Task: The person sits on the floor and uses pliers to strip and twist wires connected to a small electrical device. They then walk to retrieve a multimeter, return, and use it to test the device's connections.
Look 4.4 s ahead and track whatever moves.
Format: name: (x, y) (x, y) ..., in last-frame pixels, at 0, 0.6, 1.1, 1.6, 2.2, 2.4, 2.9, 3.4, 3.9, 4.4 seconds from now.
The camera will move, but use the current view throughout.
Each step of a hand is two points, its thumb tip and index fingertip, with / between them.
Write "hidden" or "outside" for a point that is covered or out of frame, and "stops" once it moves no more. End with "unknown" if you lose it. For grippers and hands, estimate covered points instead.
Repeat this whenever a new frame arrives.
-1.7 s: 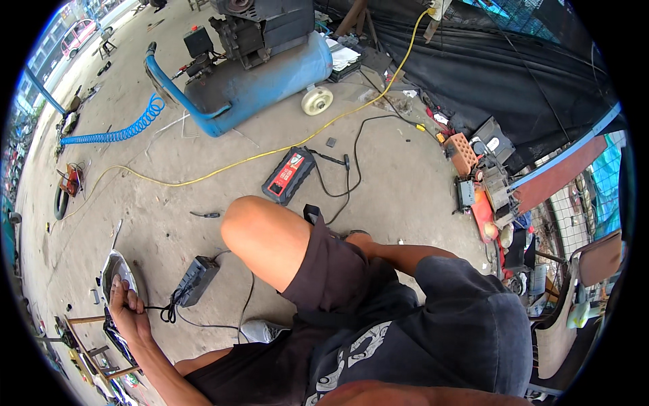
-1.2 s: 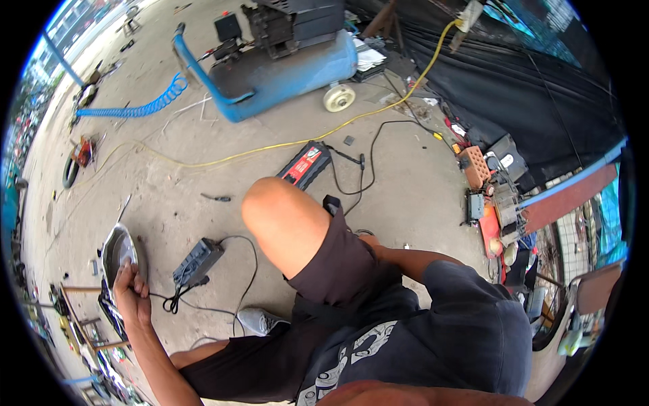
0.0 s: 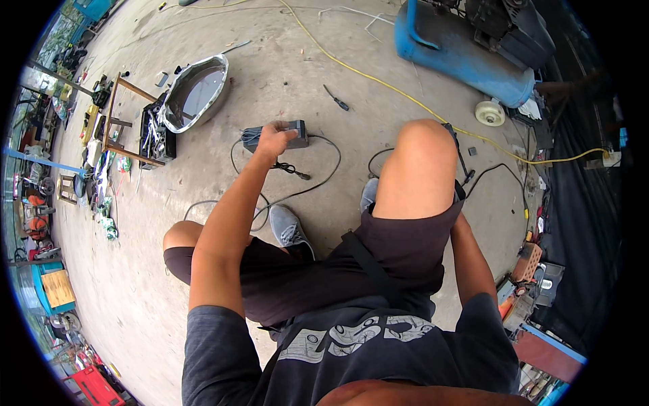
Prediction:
left hand: (295, 133)/(289, 126) (272, 126)/(267, 119) (255, 113)/(253, 109) (311, 219)/(307, 194) (296, 206)/(302, 188) (302, 214)/(302, 197) (328, 229)/(320, 224) outside outside outside
right hand: (429, 188)/(433, 191) (434, 148)/(433, 153) (416, 117)/(408, 113) (333, 164)/(337, 146) (336, 164)/(338, 163) (337, 172)/(339, 170) (370, 213)/(370, 203) (326, 93)/(337, 98) (149, 216)/(159, 212) (93, 304)/(97, 297)

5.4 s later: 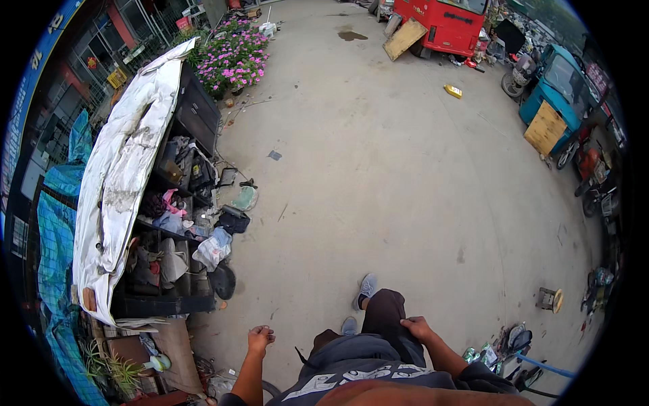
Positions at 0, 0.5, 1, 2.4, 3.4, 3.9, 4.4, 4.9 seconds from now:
left hand: (268, 329)/(270, 330) (286, 293)/(286, 298) (275, 191)/(276, 196) (275, 51)/(276, 53) (288, 28)/(289, 29) (279, 19)/(280, 20) (287, 14)/(286, 15) (278, 6)/(279, 6)
right hand: (402, 322)/(402, 325) (385, 242)/(392, 250) (370, 159)/(375, 167) (350, 57)/(350, 57) (337, 23)/(337, 23) (327, 19)/(328, 18) (321, 1)/(321, 2) (317, 4)/(317, 4)

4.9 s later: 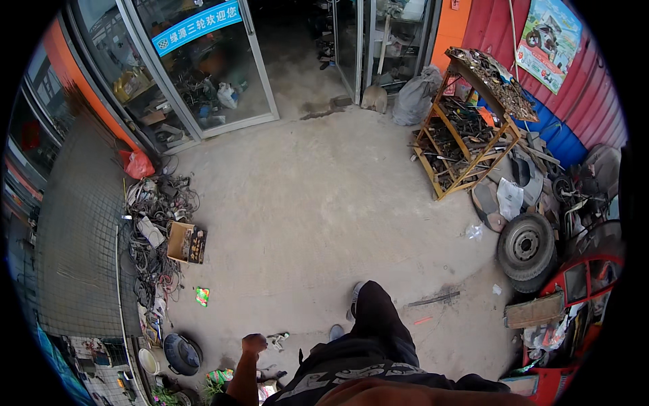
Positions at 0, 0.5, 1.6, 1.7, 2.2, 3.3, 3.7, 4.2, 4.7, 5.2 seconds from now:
left hand: (259, 335)/(261, 335) (269, 285)/(271, 288) (257, 144)/(256, 147) (259, 141)/(258, 145) (273, 84)/(274, 85) (262, 61)/(261, 61) (265, 44)/(264, 43) (260, 40)/(259, 38) (267, 36)/(266, 36) (276, 40)/(276, 41)
right hand: (405, 358)/(407, 359) (399, 207)/(398, 208) (361, 115)/(361, 113) (359, 109)/(358, 108) (340, 66)/(341, 69) (325, 60)/(325, 61) (321, 34)/(321, 34) (314, 45)/(313, 45) (316, 39)/(315, 39) (332, 31)/(333, 30)

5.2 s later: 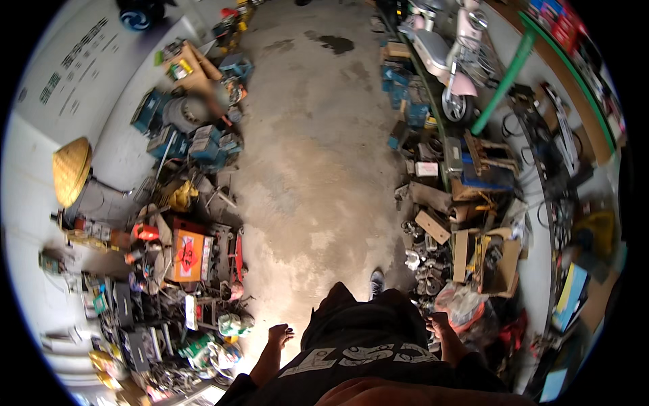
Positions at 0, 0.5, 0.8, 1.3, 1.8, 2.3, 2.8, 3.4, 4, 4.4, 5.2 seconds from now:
left hand: (287, 325)/(288, 327) (309, 352)/(312, 353) (325, 350)/(328, 350) (334, 361)/(338, 361) (334, 372)/(337, 369) (370, 368)/(373, 366) (387, 352)/(389, 351) (413, 339)/(414, 337) (415, 361)/(415, 356) (430, 356)/(430, 352) outside
right hand: (426, 316)/(428, 318) (435, 288)/(435, 287) (434, 281)/(436, 280) (415, 250)/(423, 250) (376, 246)/(383, 244) (327, 253)/(330, 253) (346, 234)/(347, 233) (329, 240)/(330, 241) (330, 282)/(329, 281) (315, 315)/(317, 313) (279, 399)/(279, 399)

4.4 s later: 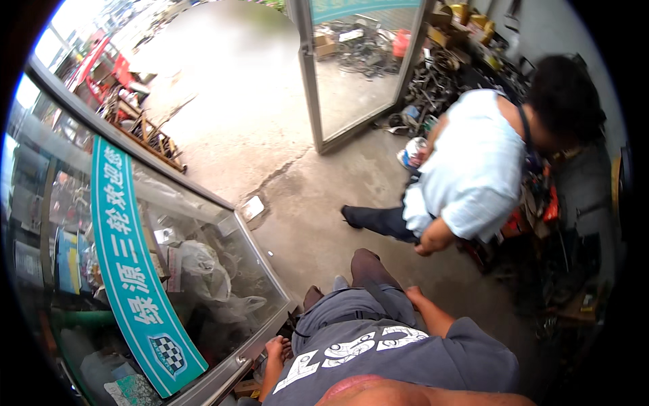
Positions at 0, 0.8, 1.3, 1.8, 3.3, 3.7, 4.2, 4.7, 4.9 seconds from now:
left hand: (280, 335)/(284, 337) (262, 259)/(266, 260) (246, 242)/(250, 245) (198, 166)/(201, 168) (190, 91)/(191, 93) (193, 79)/(195, 81) (177, 64)/(178, 66) (176, 55)/(177, 55) (178, 56)/(179, 58)
right hand: (403, 292)/(402, 293) (360, 179)/(361, 180) (339, 163)/(339, 164) (299, 123)/(298, 124) (245, 52)/(245, 53) (228, 36)/(228, 36) (224, 41)/(224, 41) (213, 30)/(213, 30) (206, 25)/(207, 24)

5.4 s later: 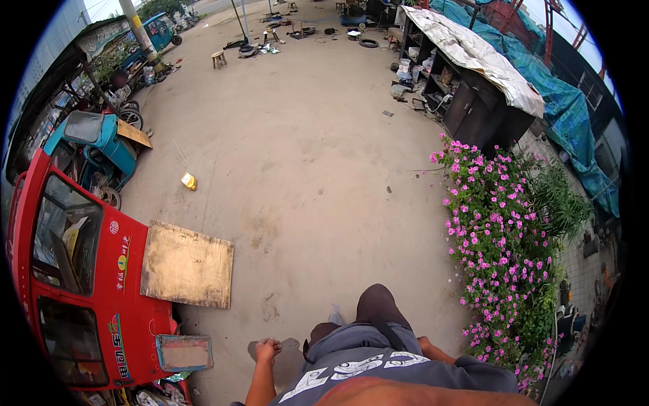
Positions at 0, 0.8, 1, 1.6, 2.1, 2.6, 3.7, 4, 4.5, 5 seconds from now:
left hand: (273, 338)/(276, 340) (271, 186)/(272, 191) (271, 139)/(273, 144) (279, 56)/(280, 70) (285, 33)/(284, 45) (288, 19)/(290, 29) (295, 7)/(295, 13) (292, 4)/(293, 11) (291, 1)/(289, 9) outside/(293, 4)
right hand: (406, 343)/(409, 344) (354, 149)/(352, 153) (330, 129)/(327, 133) (291, 57)/(290, 67) (288, 34)/(286, 43) (288, 22)/(290, 29) (294, 8)/(294, 15) (292, 3)/(293, 10) (292, 3)/(289, 10) outside/(293, 5)

